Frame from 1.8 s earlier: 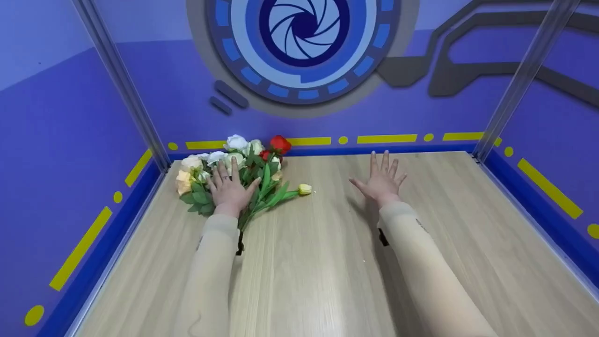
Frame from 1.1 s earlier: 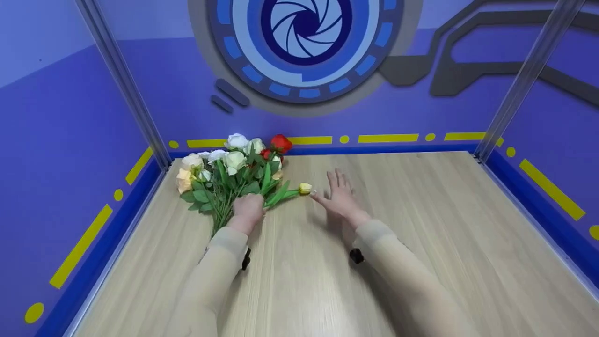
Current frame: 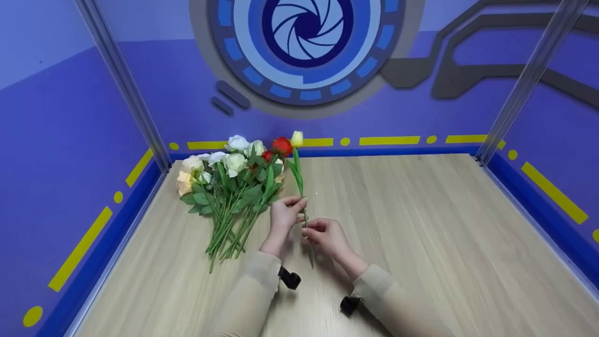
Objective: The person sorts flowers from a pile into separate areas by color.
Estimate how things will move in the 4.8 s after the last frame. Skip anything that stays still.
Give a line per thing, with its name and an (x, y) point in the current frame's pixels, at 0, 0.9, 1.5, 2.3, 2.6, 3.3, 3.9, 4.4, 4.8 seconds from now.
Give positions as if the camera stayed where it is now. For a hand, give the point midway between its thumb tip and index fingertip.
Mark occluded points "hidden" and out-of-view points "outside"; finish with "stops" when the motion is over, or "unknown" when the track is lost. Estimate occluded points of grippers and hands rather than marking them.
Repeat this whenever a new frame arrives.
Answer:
yellow tulip: (301, 187) (373, 172) (446, 185) (466, 195) stops
white tulip: (267, 192) (267, 192) (271, 195) (276, 198) (278, 198) (282, 197) (304, 192) (314, 192) (315, 193)
left hand: (309, 203) (268, 212) (267, 219) (280, 218) (282, 219) (286, 215) (308, 213) (322, 215) (325, 215)
right hand: (307, 232) (382, 203) (454, 214) (484, 221) (486, 222) (427, 199) (342, 220) (321, 237) (322, 237)

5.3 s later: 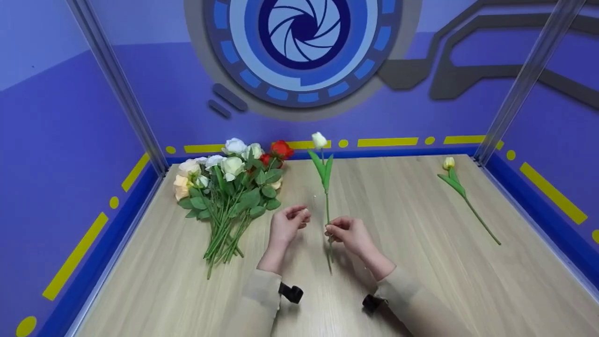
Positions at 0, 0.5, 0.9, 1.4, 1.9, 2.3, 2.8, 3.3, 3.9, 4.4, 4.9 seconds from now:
white tulip: (327, 190) (360, 173) (413, 166) (462, 174) (473, 191) (467, 198) stops
cream white rose with bud: (229, 196) (229, 196) (229, 196) (229, 197) (233, 198) (231, 195) (234, 187) (248, 188) (266, 187) (293, 191) (309, 196)
left hand: (310, 211) (265, 205) (236, 212) (231, 220) (232, 220) (232, 216) (237, 209) (250, 206) (273, 205) (302, 213) (319, 218)
right hand: (330, 230) (359, 212) (405, 201) (450, 207) (471, 219) (470, 222) (471, 219) (475, 217) (414, 199) (332, 231) (320, 243)

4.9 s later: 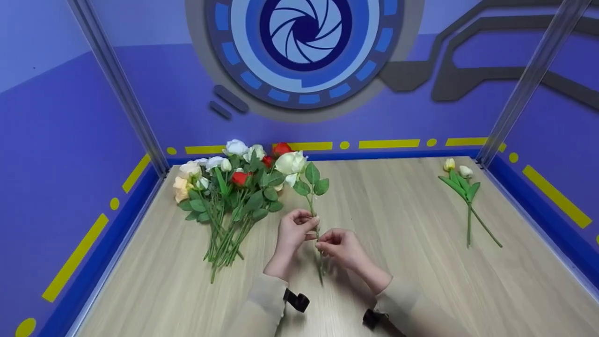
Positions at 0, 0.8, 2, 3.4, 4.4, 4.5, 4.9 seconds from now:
cream white rose with bud: (310, 198) (343, 181) (426, 192) stops
long cream white rose: (252, 177) (252, 177) (252, 177) (254, 172) (302, 178) (306, 180) (315, 179)
left hand: (320, 221) (263, 207) (234, 224) (257, 212) (320, 220) (324, 222) (330, 224)
right hand: (321, 246) (353, 224) (432, 222) (418, 208) (328, 235) stops

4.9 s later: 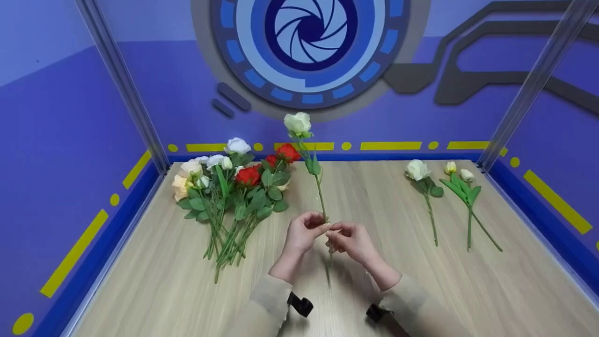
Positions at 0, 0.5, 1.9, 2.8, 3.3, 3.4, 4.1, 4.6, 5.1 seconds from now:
long cream white rose: (317, 180) (348, 167) (436, 193) stops
red rose: (239, 203) (239, 203) (239, 203) (240, 203) (243, 200) (243, 198) (258, 185) (281, 183) (306, 196)
left hand: (331, 225) (307, 214) (240, 221) (239, 223) (240, 221) (239, 220) (256, 200) (290, 199) (314, 211)
right hand: (329, 235) (358, 222) (446, 226) (442, 226) (444, 220) (443, 218) (404, 205) (343, 228) (317, 251)

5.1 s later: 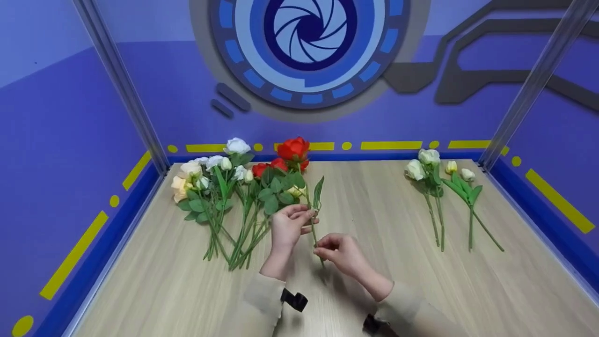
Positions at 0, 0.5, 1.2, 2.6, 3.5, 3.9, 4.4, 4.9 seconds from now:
red rose: (307, 198) (332, 191) (381, 190) (390, 196) stops
long red rose: (281, 188) (281, 188) (281, 188) (279, 190) (268, 172) (283, 170) (311, 180) (322, 177)
left hand: (315, 212) (278, 213) (250, 225) (261, 225) (270, 206) (292, 208) (323, 219) (315, 216)
right hand: (318, 252) (338, 236) (386, 223) (400, 229) (392, 212) (357, 222) (323, 249) (336, 241)

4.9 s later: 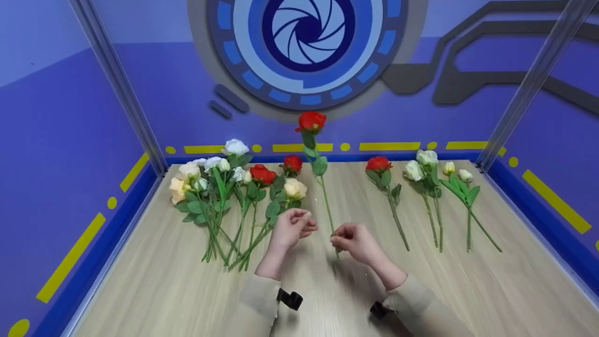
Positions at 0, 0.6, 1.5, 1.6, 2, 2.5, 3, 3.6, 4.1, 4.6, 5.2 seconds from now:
long red rose: (321, 179) (381, 175) (395, 191) stops
peach rose: (274, 214) (274, 214) (274, 214) (274, 214) (275, 216) (276, 213) (280, 201) (290, 192) (306, 195) (323, 192) (344, 201)
left hand: (313, 217) (280, 212) (267, 228) (267, 231) (262, 238) (269, 234) (277, 224) (299, 216) (317, 222) (298, 220) (269, 233)
right hand: (335, 242) (392, 222) (404, 226) (402, 227) (400, 227) (403, 226) (399, 218) (358, 226) (317, 253) (331, 244) (351, 240)

